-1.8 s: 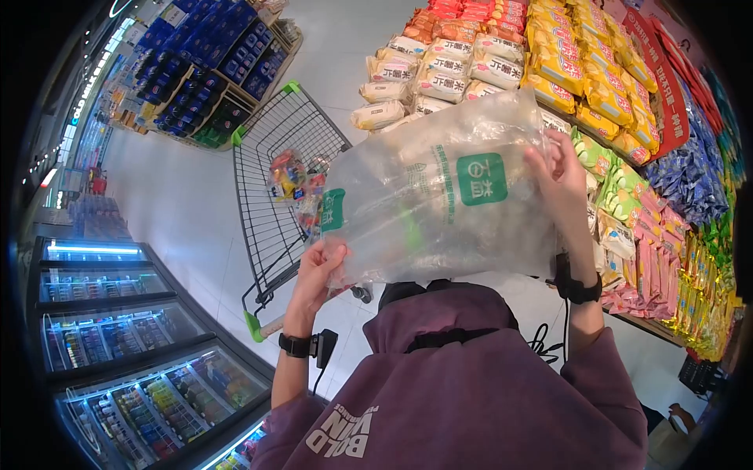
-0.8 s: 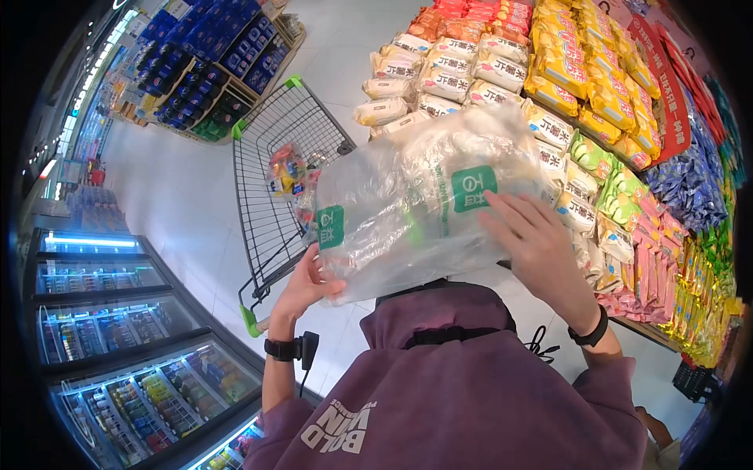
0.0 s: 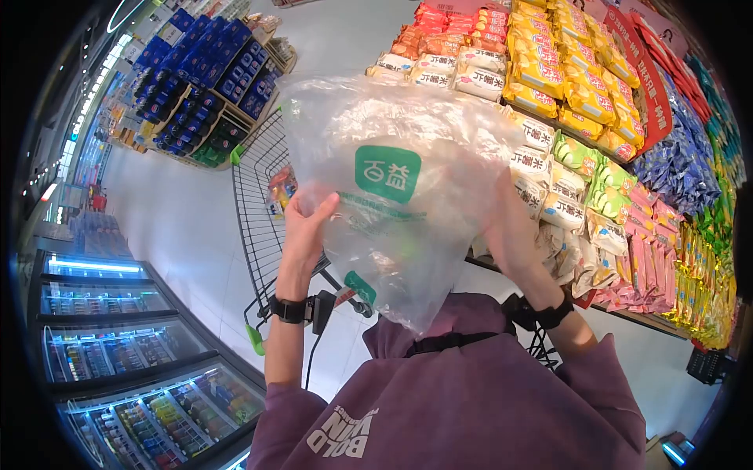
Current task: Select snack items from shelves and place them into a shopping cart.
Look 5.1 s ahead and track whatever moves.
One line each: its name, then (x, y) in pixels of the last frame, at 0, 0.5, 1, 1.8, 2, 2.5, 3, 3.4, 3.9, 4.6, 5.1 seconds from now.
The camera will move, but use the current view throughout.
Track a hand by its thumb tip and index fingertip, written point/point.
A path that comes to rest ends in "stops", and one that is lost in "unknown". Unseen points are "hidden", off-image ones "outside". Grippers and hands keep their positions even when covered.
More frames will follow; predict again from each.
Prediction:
clear plastic bag with green logo: (398, 188) (390, 203) (411, 242) (426, 219) (417, 217) (421, 216) (440, 193) (430, 214) (426, 213) (414, 237) (402, 278)
left hand: (335, 195)/(329, 182) (307, 209)/(313, 196) (329, 242)/(334, 251) (363, 247)/(363, 212) (364, 231)/(355, 208) (357, 244)/(360, 234) (299, 196)/(316, 153) (380, 219)/(391, 199) (401, 229)/(395, 208) (374, 251)/(376, 250) (406, 273)/(403, 232)
right hand: (487, 177)/(472, 149) (450, 192)/(445, 177) (489, 204)/(483, 215) (497, 181)/(495, 163) (485, 196)/(492, 162) (508, 206)/(523, 141) (470, 216)/(468, 191) (452, 209)/(458, 185) (455, 216)/(458, 190) (448, 223)/(447, 190) (431, 248)/(421, 220)

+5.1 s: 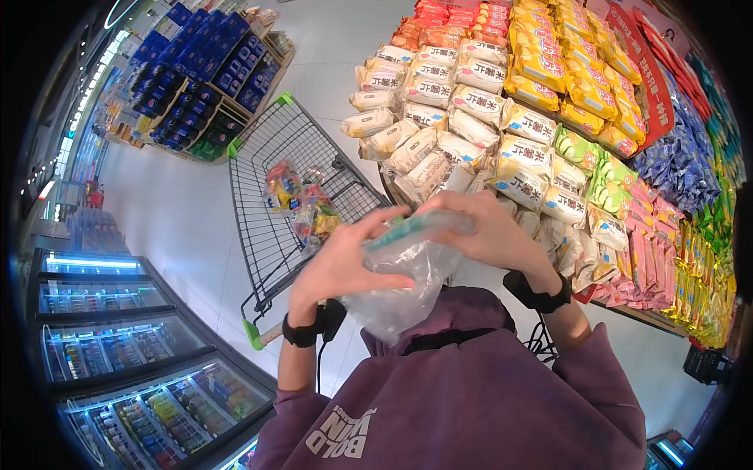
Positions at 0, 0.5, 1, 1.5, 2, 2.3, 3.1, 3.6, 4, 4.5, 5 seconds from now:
clear plastic bag with green logo: (402, 270) (393, 214) (407, 234) (419, 256) (420, 280) (424, 276) (420, 261) (420, 270) (430, 265) (438, 265) (442, 265)
left hand: (406, 266)/(403, 224) (407, 247)/(394, 213) (393, 237)/(397, 233) (372, 260)/(400, 251) (392, 277)/(408, 277) (394, 266)/(416, 267) (399, 268)/(417, 250) (410, 270)/(426, 252) (408, 267)/(430, 236) (418, 265)/(440, 226) (424, 262)/(443, 224)
right hand: (432, 240)/(422, 211) (417, 234)/(422, 173) (431, 232)/(417, 220) (454, 227)/(435, 218) (429, 300)/(410, 254) (440, 289)/(434, 268) (422, 276)/(420, 236) (427, 282)/(416, 263) (430, 260)/(418, 249) (423, 247)/(412, 241) (415, 251)/(409, 239)

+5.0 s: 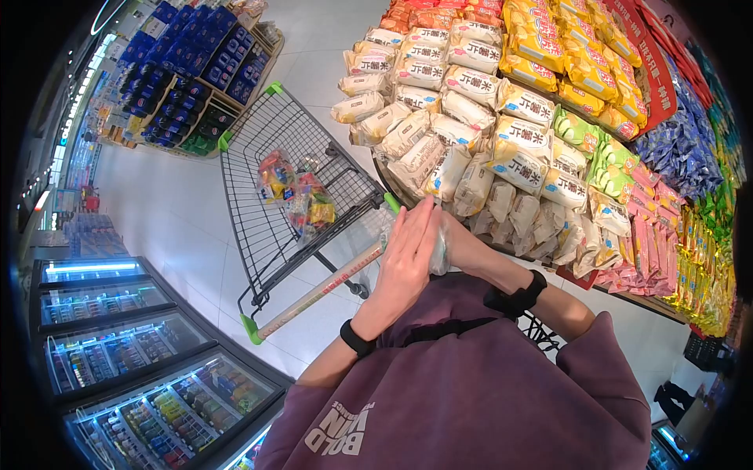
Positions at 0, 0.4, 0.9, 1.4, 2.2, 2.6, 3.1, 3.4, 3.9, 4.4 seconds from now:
clear plastic bag with green logo: (439, 253) (429, 266) (431, 235) (407, 264) (381, 245) (393, 239) (383, 256) (372, 255) (279, 184) (317, 157)
wire shopping cart with green corners: (296, 192) (296, 192) (296, 192) (296, 192) (296, 192) (296, 192) (296, 192) (296, 192) (284, 180) (284, 161)
left hand: (419, 250)/(439, 211) (418, 257)/(439, 219) (425, 239)/(418, 193) (417, 272)/(418, 232) (382, 226)/(395, 199) (372, 239)/(369, 204) (379, 269)/(378, 254) (364, 265)/(365, 252) (269, 190)/(279, 192) (314, 158)/(317, 161)
right hand: (410, 239)/(403, 226) (412, 247)/(397, 233) (407, 248)/(400, 213) (417, 272)/(396, 256) (401, 253)/(380, 221) (413, 242)/(389, 226) (404, 252)/(387, 241) (390, 252)/(380, 243) (350, 266)/(338, 243) (342, 258)/(342, 233)

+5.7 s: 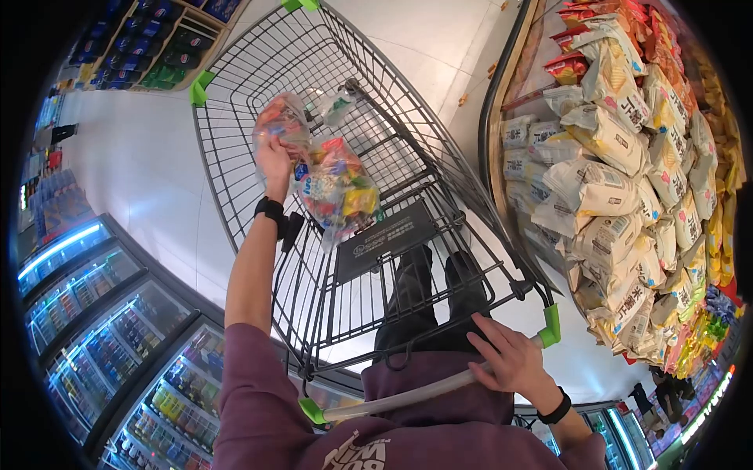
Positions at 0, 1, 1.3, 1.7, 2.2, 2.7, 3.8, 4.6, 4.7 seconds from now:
wire shopping cart with green corners: (341, 182) (372, 210) (381, 214) (387, 221) (389, 231) (397, 237) (384, 240) (369, 231) (366, 230)
clear bag of red, yellow and blue snacks: (284, 132) (382, 161) (400, 192) (416, 182) (411, 182) (406, 180) (412, 187) stops
left hand: (274, 133)/(286, 141) (332, 144)/(344, 166) (382, 169)/(390, 185) (421, 163)/(422, 177) (402, 232)/(394, 220) (391, 225)/(379, 227) (348, 239)/(328, 219) (307, 203)/(305, 204) (299, 198)/(304, 201)

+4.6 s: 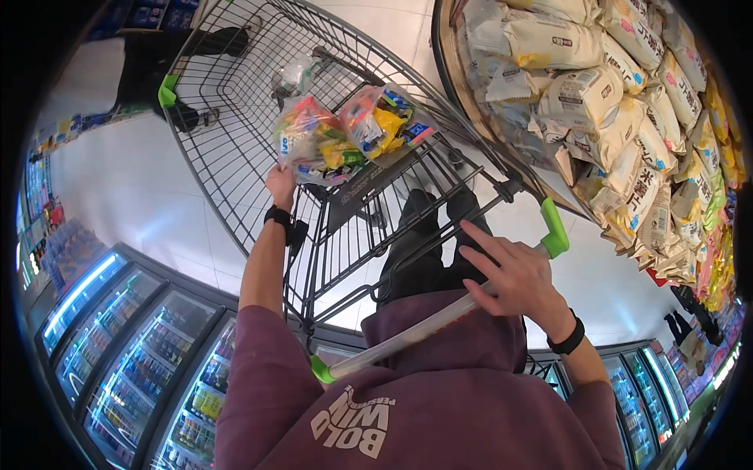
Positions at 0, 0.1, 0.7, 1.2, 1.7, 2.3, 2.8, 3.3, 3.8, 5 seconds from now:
wire shopping cart with green corners: (318, 153) (315, 152) (317, 155) (325, 147) (323, 145) (310, 166) (311, 177) (314, 179) (313, 175) (303, 184)
clear bag of pink, green and yellow snacks: (315, 141) (313, 139) (315, 141) (316, 142) (314, 138) (316, 156) (322, 172) (318, 167) (327, 159) (328, 168)
left hand: (288, 164)/(287, 167) (281, 163)/(287, 165) (304, 162)/(311, 168) (335, 186)/(335, 190) (319, 179)/(317, 183) (301, 202)/(302, 199) (323, 210)/(317, 205) (350, 186)/(346, 190) (368, 191)/(362, 197) (338, 202)/(323, 204)

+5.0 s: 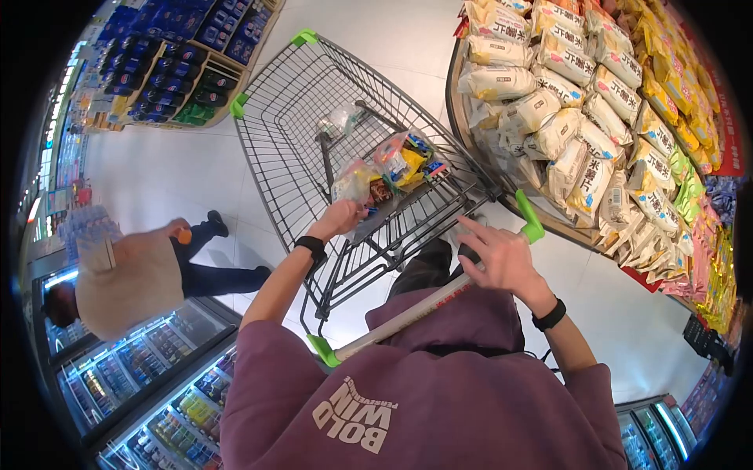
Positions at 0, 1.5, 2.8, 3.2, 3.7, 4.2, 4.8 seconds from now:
wire shopping cart with green corners: (351, 170) (430, 223) (534, 336) (566, 344) (594, 364) (613, 383) (628, 384)
clear bag of pink, green and yellow snacks: (361, 190) (507, 309) stops
left hand: (366, 214)/(354, 217) (398, 307)/(372, 298) (505, 381)/(485, 379) (533, 389)/(516, 390) (569, 394)/(553, 397) (594, 399)/(582, 402) (609, 402)/(602, 405)
right hand: (468, 259)/(468, 242) (471, 292)/(470, 253) (561, 354)/(559, 321) (589, 362)/(586, 337) (611, 365)/(609, 344) (632, 369)/(632, 351) (640, 372)/(640, 357)

